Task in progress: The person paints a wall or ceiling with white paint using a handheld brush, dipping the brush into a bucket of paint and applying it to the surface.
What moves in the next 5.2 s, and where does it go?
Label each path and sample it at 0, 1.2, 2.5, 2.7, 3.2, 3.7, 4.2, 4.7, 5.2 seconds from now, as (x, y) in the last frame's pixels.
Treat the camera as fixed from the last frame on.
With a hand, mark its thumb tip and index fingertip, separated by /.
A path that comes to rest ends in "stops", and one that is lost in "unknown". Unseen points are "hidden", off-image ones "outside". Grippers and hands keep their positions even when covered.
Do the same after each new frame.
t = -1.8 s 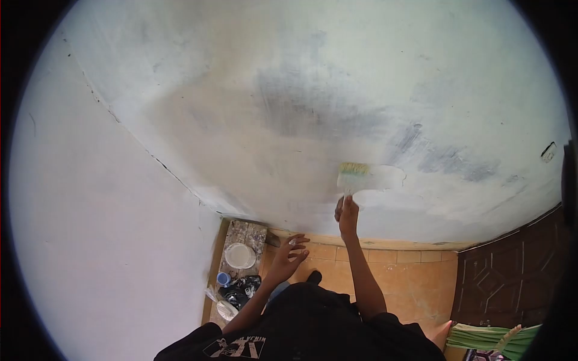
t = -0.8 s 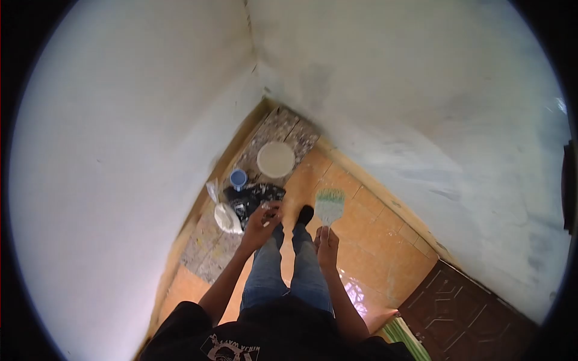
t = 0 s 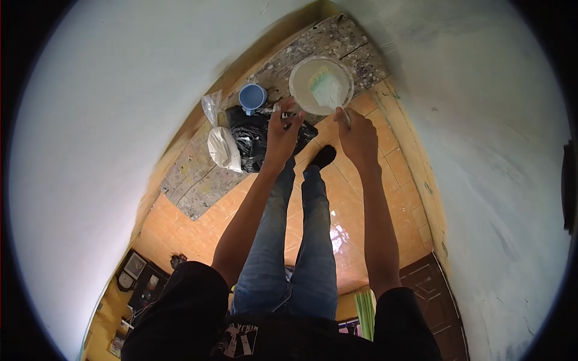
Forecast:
wide paint brush with green band: (329, 91) (320, 83) (319, 84) (319, 83) (319, 79) (310, 86) (311, 85) (316, 92) (309, 88)
left hand: (304, 114)/(294, 101) (297, 100)/(286, 87) (296, 100)/(286, 88) (296, 99)/(287, 88) (296, 100)/(286, 85) (296, 101)/(287, 81) (299, 99)/(286, 84) (297, 100)/(288, 80) (299, 100)/(282, 83)
right hand: (339, 115)/(342, 117) (334, 85)/(338, 81) (333, 83)/(333, 80) (332, 83)/(334, 79) (331, 81)/(334, 77) (324, 89)/(330, 89) (328, 92)/(335, 90) (331, 104)/(339, 96) (322, 94)/(331, 100)

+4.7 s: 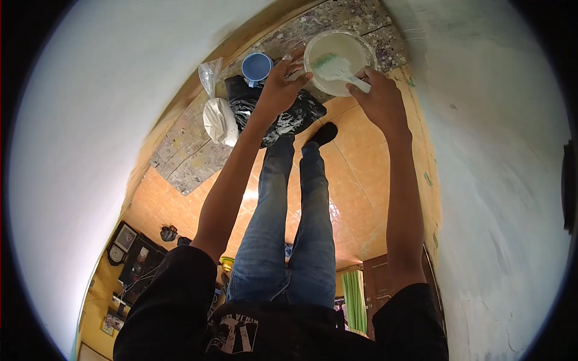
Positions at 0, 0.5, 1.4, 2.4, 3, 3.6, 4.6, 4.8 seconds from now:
wide paint brush with green band: (335, 69) (326, 65) (370, 75) (389, 87) (465, 208) outside outside outside
left hand: (311, 76)/(303, 52) (315, 76)/(294, 55) (309, 79)/(308, 56) (305, 85)/(300, 61) (314, 107)/(306, 75) (423, 317)/(458, 286) (451, 348)/(462, 335) (459, 346)/(469, 335)
right hand: (350, 85)/(360, 78) (341, 73)/(350, 80) (371, 112)/(366, 110) (391, 129)/(379, 133) (431, 257)/(409, 247) outside outside outside

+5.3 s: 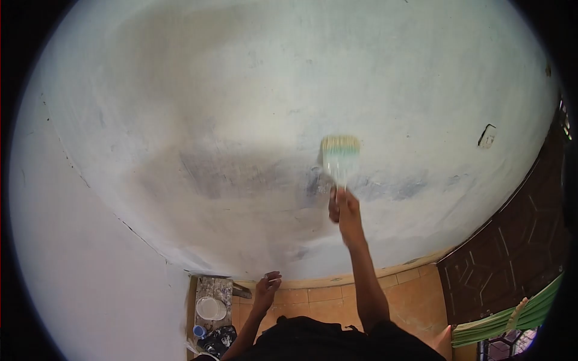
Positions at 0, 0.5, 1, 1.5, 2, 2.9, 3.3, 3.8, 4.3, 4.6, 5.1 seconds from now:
wide paint brush with green band: (340, 160) (324, 152) (313, 162) (331, 147) (356, 140) (376, 122) (385, 128) (371, 119) (381, 124) (363, 168) (362, 166)
left hand: (279, 281)/(278, 274) (285, 266)/(286, 261) (274, 269)/(275, 263) (287, 267)/(288, 261) (297, 266)/(298, 261) (313, 273)/(314, 267) (312, 271)/(313, 266) (309, 270)/(311, 266) (305, 271)/(306, 265) (307, 269)/(307, 264) (309, 266)/(309, 262)
right hand: (341, 189)/(331, 198) (326, 182)/(316, 196) (316, 188)/(305, 202) (333, 178)/(322, 192) (356, 173)/(344, 187) (377, 156)/(367, 173) (385, 160)/(375, 179) (375, 153)/(367, 174) (382, 155)/(371, 175) (367, 186)/(358, 203) (368, 184)/(359, 201)

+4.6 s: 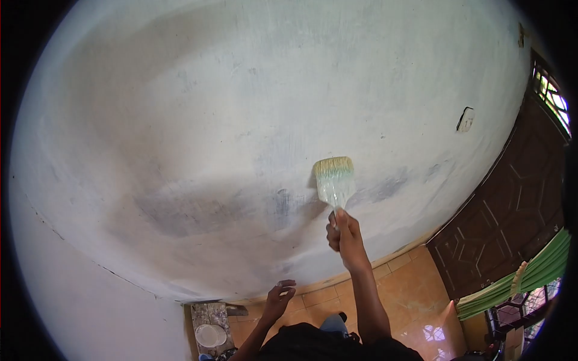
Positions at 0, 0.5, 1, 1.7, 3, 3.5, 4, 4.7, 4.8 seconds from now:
wide paint brush with green band: (335, 182) (334, 180) (336, 179) (350, 130) (332, 171) (330, 155) (333, 154) (341, 172) (346, 143)
left hand: (294, 289)/(294, 284) (296, 286)/(295, 281) (309, 280)/(308, 275) (313, 281)/(311, 275) (312, 278)/(311, 272) (317, 276)/(315, 270) (308, 276)/(307, 271) stops
right hand: (343, 202)/(336, 221) (343, 201)/(336, 219) (345, 201)/(338, 217) (360, 170)/(340, 181) (342, 199)/(334, 216) (343, 187)/(334, 205) (344, 187)/(335, 205) (351, 198)/(343, 216) (357, 181)/(348, 199)

